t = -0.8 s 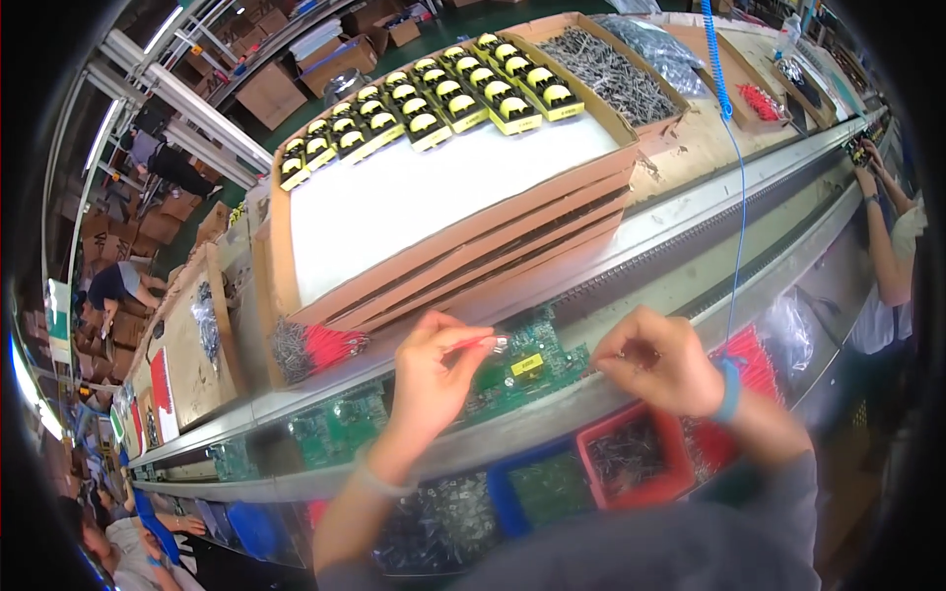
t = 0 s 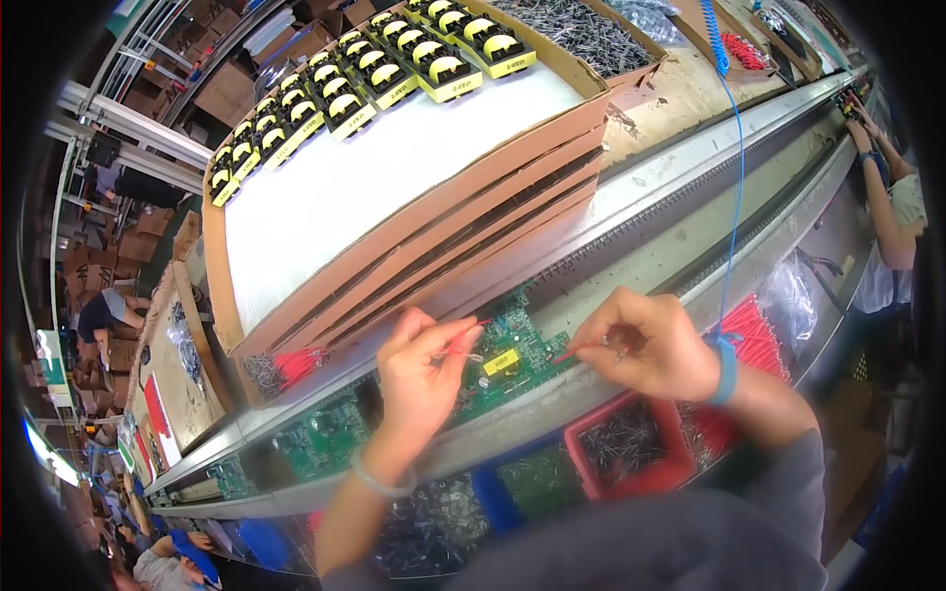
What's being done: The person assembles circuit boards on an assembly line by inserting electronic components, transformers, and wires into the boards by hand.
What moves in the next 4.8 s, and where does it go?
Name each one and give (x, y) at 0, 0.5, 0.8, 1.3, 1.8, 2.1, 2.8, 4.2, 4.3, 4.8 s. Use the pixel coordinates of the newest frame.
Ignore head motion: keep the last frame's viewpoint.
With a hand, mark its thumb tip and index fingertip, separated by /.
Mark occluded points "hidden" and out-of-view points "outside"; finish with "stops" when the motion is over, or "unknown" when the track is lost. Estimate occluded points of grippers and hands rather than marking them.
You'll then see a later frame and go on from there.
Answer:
red wire with ring terminal: (566, 355) (563, 353) (561, 351) (529, 306) (528, 305) (522, 309) (487, 308) stops
red wire with ring terminal: hidden hidden hidden hidden (366, 416) (363, 410) (374, 378) (354, 372) stops
left hand: (476, 333)/(470, 318) (476, 340)/(468, 326) (480, 336)/(472, 328) (447, 346)/(433, 340) (357, 399)/(368, 388) (353, 397)/(354, 386) (387, 373)/(381, 373) (337, 537)/(331, 533) (337, 538)/(330, 533) (320, 540)/(317, 531)
right hand: (584, 357)/(591, 340) (585, 356)/(594, 341) (584, 352)/(594, 337) (539, 314)/(546, 300) (540, 312)/(547, 295) (546, 321)/(546, 312) (516, 334)/(534, 324) (447, 352)/(450, 343) (454, 349)/(451, 345) (449, 353)/(446, 350)

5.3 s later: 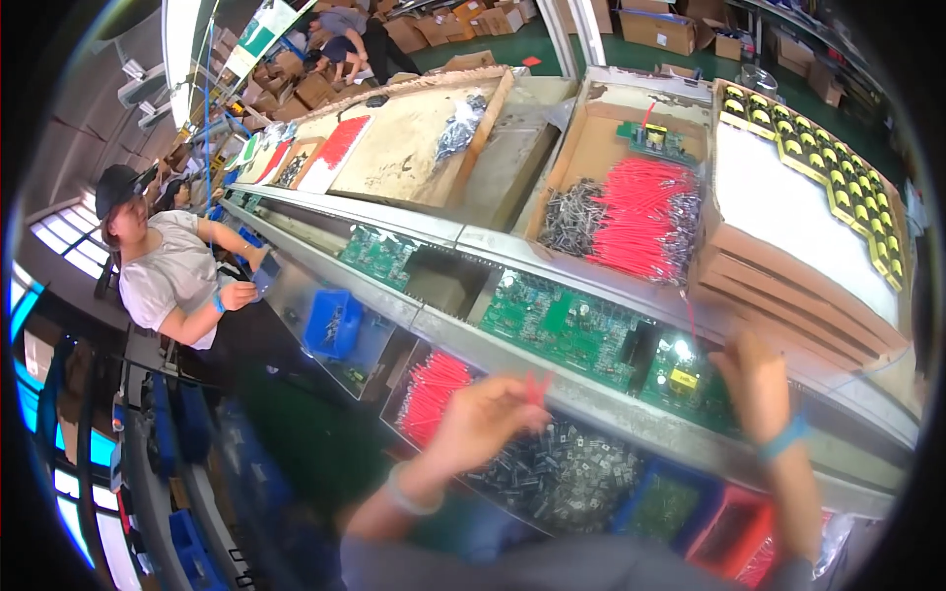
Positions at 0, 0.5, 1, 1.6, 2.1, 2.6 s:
green circuit board with yellow transformers: (709, 387) (709, 387) (709, 387) (709, 387) (703, 384) (749, 406)
small bunch of red wires: (535, 393) (649, 424) (631, 365) (634, 356) (636, 348) (694, 369)
left hand: (530, 409)/(533, 397) (625, 436)/(635, 425) (605, 360)/(631, 354) (634, 366)/(651, 345) (618, 369)/(628, 352) (666, 393)/(693, 378)
right hand: (716, 366)/(726, 358) (689, 470)/(691, 450) (758, 410)/(784, 372) (745, 396)/(763, 381) (732, 394)/(748, 377) (669, 462)/(685, 422)

